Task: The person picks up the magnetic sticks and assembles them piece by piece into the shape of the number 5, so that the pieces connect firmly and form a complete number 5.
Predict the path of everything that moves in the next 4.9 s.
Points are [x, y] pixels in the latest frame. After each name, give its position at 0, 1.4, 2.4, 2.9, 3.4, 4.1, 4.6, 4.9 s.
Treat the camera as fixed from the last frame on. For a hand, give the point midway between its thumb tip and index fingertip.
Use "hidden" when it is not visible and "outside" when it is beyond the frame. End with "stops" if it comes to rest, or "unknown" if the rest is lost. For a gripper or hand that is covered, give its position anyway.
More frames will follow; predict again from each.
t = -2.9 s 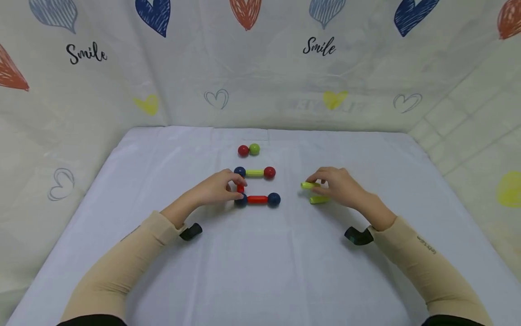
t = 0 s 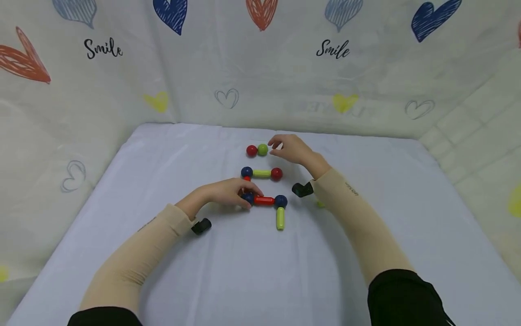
green magnetic ball: [263, 149] [275, 154] [295, 222] [288, 233] [287, 232] stops
left hand: [263, 203] [267, 202] [271, 202] [272, 202] [285, 210] [287, 210] [286, 209] [275, 200]
right hand: [277, 150] [281, 155] [301, 224] [295, 236] [295, 236] [296, 236] [296, 235] [301, 230]

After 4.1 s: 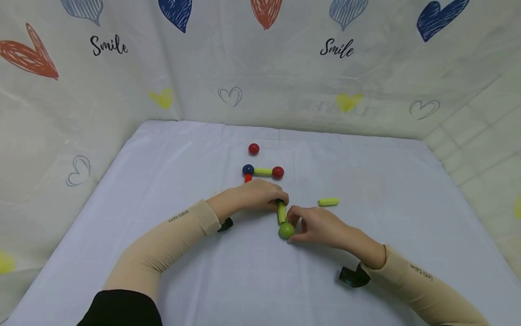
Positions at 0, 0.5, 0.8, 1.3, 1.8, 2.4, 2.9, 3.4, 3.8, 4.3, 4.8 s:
lime green magnetic stick: [328, 202] [328, 202] [328, 202] [329, 200] [330, 199] [327, 198] [294, 201] [265, 223] [265, 232] stops
left hand: [288, 209] [287, 207] [276, 198] [262, 197] [260, 201] [258, 201] [257, 201] [256, 201] [257, 201] [257, 200] [258, 195]
right hand: [297, 235] [296, 234] [302, 229] [327, 214] [340, 203] [340, 201] [306, 204] [277, 225] [276, 233] stops

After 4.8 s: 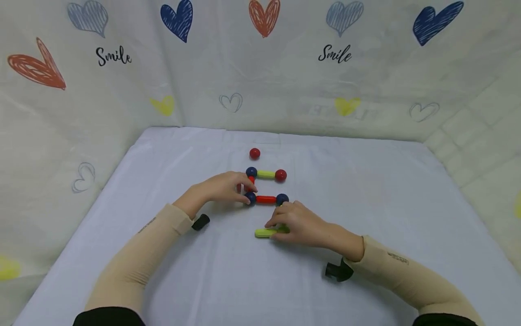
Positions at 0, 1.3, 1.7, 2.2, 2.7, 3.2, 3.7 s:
red magnetic ball: [255, 153] [256, 155] [249, 151] [246, 176] [242, 204] [246, 228] [247, 232]
left hand: [259, 198] [262, 155] [255, 151] [252, 176] [249, 205] [252, 229] [254, 233]
right hand: [275, 236] [288, 240] stops

